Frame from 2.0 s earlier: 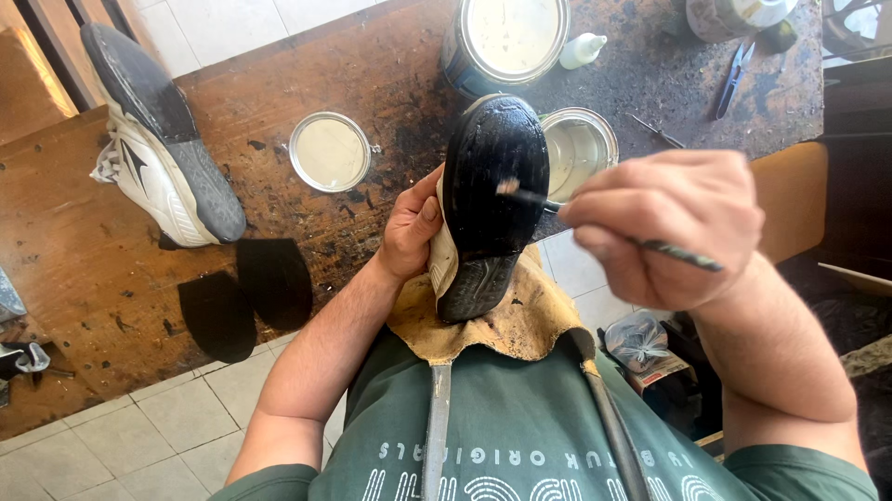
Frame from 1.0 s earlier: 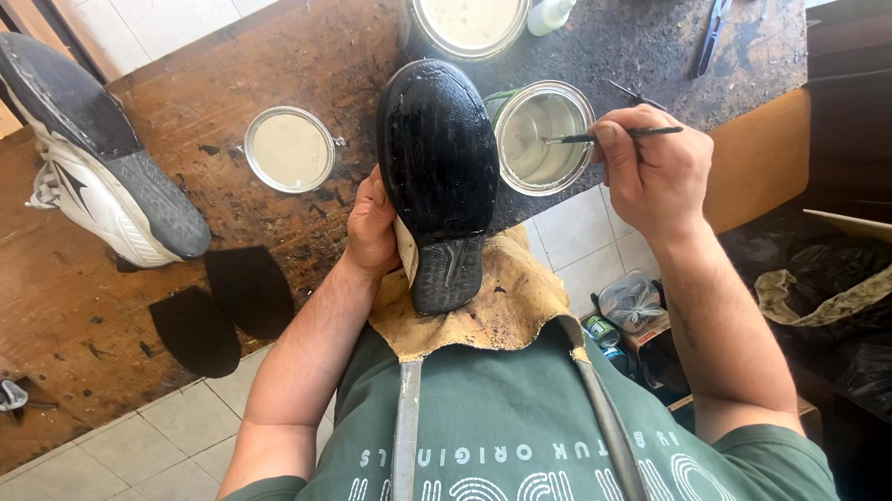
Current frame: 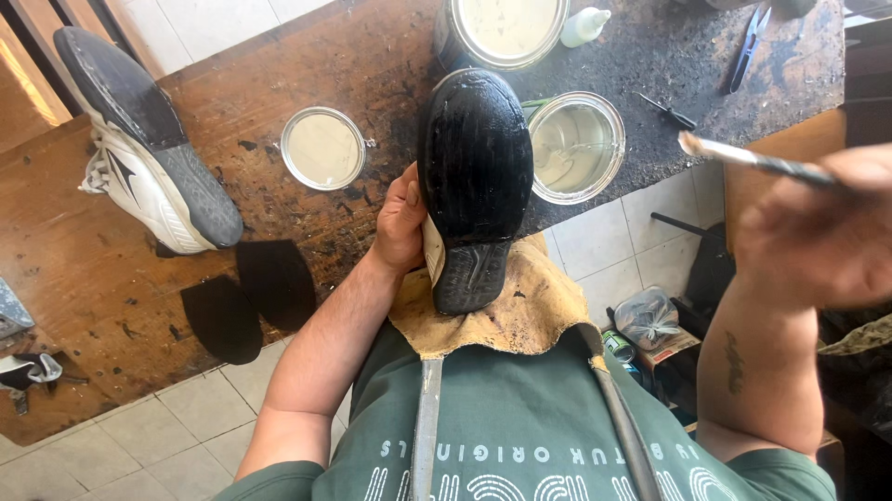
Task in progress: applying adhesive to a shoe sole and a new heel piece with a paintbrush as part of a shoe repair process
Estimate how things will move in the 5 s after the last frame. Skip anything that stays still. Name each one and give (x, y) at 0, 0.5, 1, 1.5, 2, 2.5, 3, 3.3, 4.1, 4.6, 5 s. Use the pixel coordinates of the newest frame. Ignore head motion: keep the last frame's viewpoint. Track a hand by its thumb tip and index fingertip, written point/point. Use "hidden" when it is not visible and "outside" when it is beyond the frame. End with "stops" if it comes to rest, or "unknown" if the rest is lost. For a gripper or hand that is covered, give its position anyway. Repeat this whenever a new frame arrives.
thin paintbrush: (822, 177) (669, 203) (665, 202) (651, 198) (621, 208) (601, 212) (636, 203) (620, 210) (603, 212) (639, 161) (621, 166)
left hand: (420, 185)/(447, 155) (426, 195)/(452, 156) (434, 198)/(453, 160) (428, 193)/(454, 155) (423, 186)/(449, 155) (426, 183)/(452, 166) (431, 190)/(460, 160) (423, 188)/(451, 161) (427, 181)/(453, 151) (432, 183)/(461, 155) (425, 175)/(453, 153)
right hand: outside (683, 213)/(632, 182) (653, 209)/(622, 182) (628, 197)/(610, 188) (600, 206)/(586, 212) (576, 219)/(573, 208) (612, 197)/(598, 210) (595, 207)/(591, 204) (582, 210)/(570, 208) (627, 147)/(594, 162) (604, 160)/(588, 164)

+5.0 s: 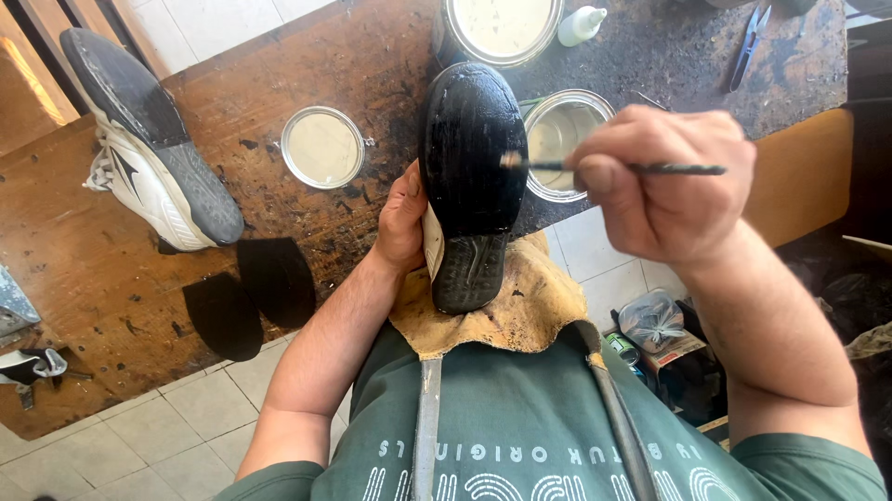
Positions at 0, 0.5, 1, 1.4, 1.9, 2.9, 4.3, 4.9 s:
thin paintbrush: (610, 166) (680, 151) (631, 138) (670, 134) (842, 169) (564, 243) (575, 251) (561, 248)
left hand: (422, 176)/(450, 154) (421, 181)/(440, 164) (417, 177)/(441, 157) (421, 173)/(446, 156) (423, 175)/(456, 144) (433, 181)/(458, 143) (429, 168)/(463, 143) (429, 168)/(448, 136)
right hand: (592, 160)/(579, 163) (682, 123)/(652, 146) (627, 120)/(615, 140) (692, 97)/(660, 129) outside/(811, 260) (550, 246)/(539, 235) (583, 260)/(554, 243) (563, 266)/(540, 240)

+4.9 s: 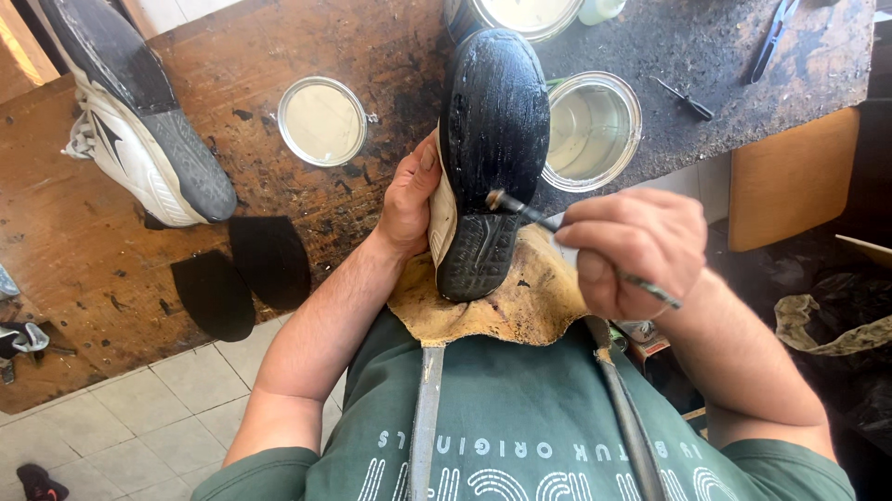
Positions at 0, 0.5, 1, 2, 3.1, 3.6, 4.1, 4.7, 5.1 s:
thin paintbrush: (581, 246) (628, 209) (610, 219) (679, 108) (664, 138) (834, 198) (629, 227) (630, 255) (657, 233)
left hand: (437, 153)/(458, 119) (440, 156)/(472, 132) (442, 161)/(472, 131) (439, 160)/(472, 128) (427, 159)/(454, 142) (434, 164)/(463, 134) (436, 158)/(471, 130) (435, 162)/(470, 139) (436, 166)/(478, 134)
right hand: (583, 266)/(559, 237) (643, 210)/(614, 196) (614, 211)/(575, 218) (699, 92)/(642, 100) (666, 116)/(650, 132) outside/(848, 236) (644, 234)/(617, 210) (643, 268)/(608, 247) (669, 233)/(626, 227)

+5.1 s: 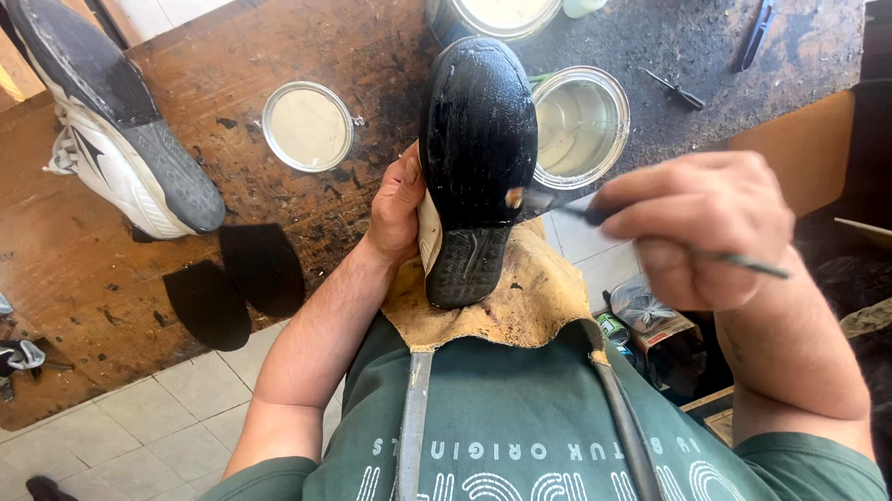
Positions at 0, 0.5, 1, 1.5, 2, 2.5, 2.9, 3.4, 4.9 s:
white sneaker with black sole: (474, 171) (480, 176) (472, 182) (472, 214) (336, 357) outside outside (5, 213) (31, 242)
thin paintbrush: (641, 232) (595, 219) (672, 133) (776, 170) (684, 247) (589, 311) (472, 365) (441, 374) (546, 305)
large black rubber sole piece: (263, 269) (263, 269) (263, 269) (263, 269) (263, 269) (263, 269) (263, 269) (263, 269) (404, 299)
left hand: (421, 169)/(463, 135) (425, 166)/(461, 142) (418, 172)/(452, 147) (415, 213)/(443, 184) (331, 410)/(277, 339) outside outside outside (399, 380)/(357, 345)
right hand: (653, 232)/(611, 226) (583, 216)/(561, 219) (672, 121)/(618, 140) (856, 165)/(752, 152) (722, 234)/(686, 240) (616, 295)/(591, 304) (495, 353)/(474, 360) (463, 362)/(442, 368) (516, 360)/(520, 301)

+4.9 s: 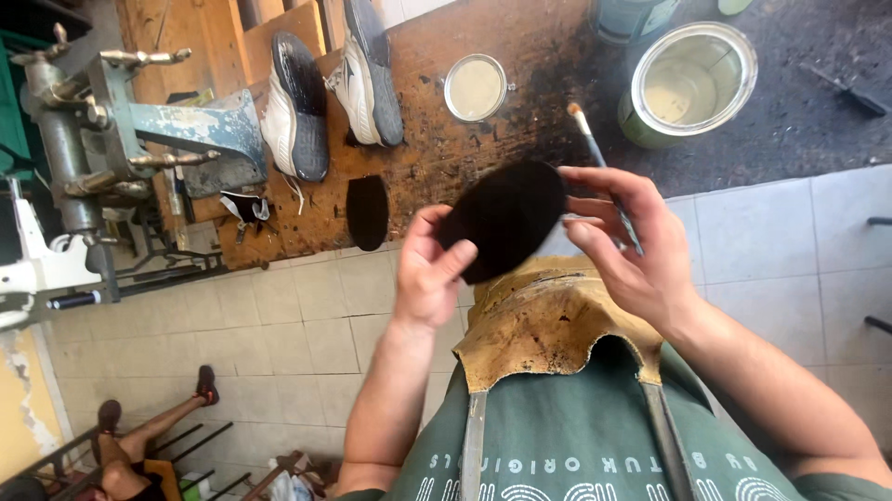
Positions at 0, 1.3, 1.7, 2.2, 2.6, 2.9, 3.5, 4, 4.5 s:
thin paintbrush: (606, 177) (654, 171) (674, 137) (640, 104) (874, 80) (840, 57) (807, 60) (768, 63) (756, 71)
large black rubber sole piece: (502, 220) (523, 237) (541, 241) (546, 242) (512, 194) (516, 159) (526, 142) (535, 148) (538, 149)
left hand: (472, 246)/(452, 211) (509, 264)/(514, 176) (500, 292)/(544, 195) (477, 215)/(590, 195) (464, 143)/(547, 130) (457, 84)/(550, 92) (474, 64)/(551, 70) (484, 67)/(554, 77) (485, 80)/(553, 77)
right hand: (567, 225)/(584, 172) (614, 237)/(633, 184) (626, 208)/(652, 133) (617, 168)/(618, 121) outside/(886, 78) (866, 26)/(842, 63) (835, 28)/(812, 63) (782, 33)/(768, 70) (771, 40)/(752, 77)

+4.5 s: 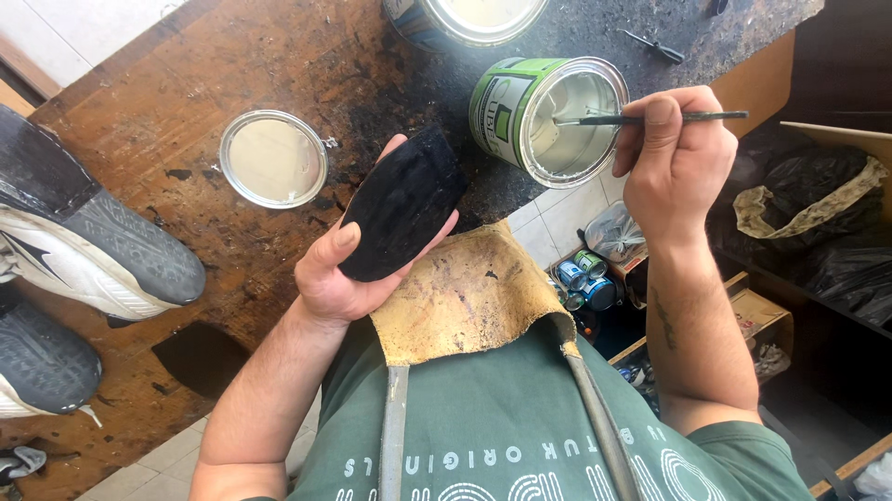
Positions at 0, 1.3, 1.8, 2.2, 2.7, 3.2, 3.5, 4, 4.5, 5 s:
thin paintbrush: (648, 118) (577, 279) (531, 264) (543, 250) (539, 288) (525, 286) (549, 284) (530, 279) (551, 243) (568, 272)
large black rubber sole piece: (401, 203) (430, 220) (430, 220) (433, 225) (430, 220) (441, 226) (436, 226) (443, 220) (437, 230) (438, 230)
left hand: (353, 236)/(403, 142) (426, 265)/(421, 194) (428, 264)/(410, 193) (426, 263)/(408, 192) (426, 261)/(404, 187) (434, 272)/(415, 198) (432, 278)/(411, 192) (434, 274)/(417, 197) stops
right hand: (667, 94)/(635, 114) (582, 277)/(555, 266) (512, 271)/(493, 254) (528, 249)/(511, 232) (523, 294)/(501, 279) (499, 285)/(479, 278) (533, 285)/(509, 272) (514, 278)/(496, 267) (533, 233)/(514, 221) (561, 267)/(533, 256)

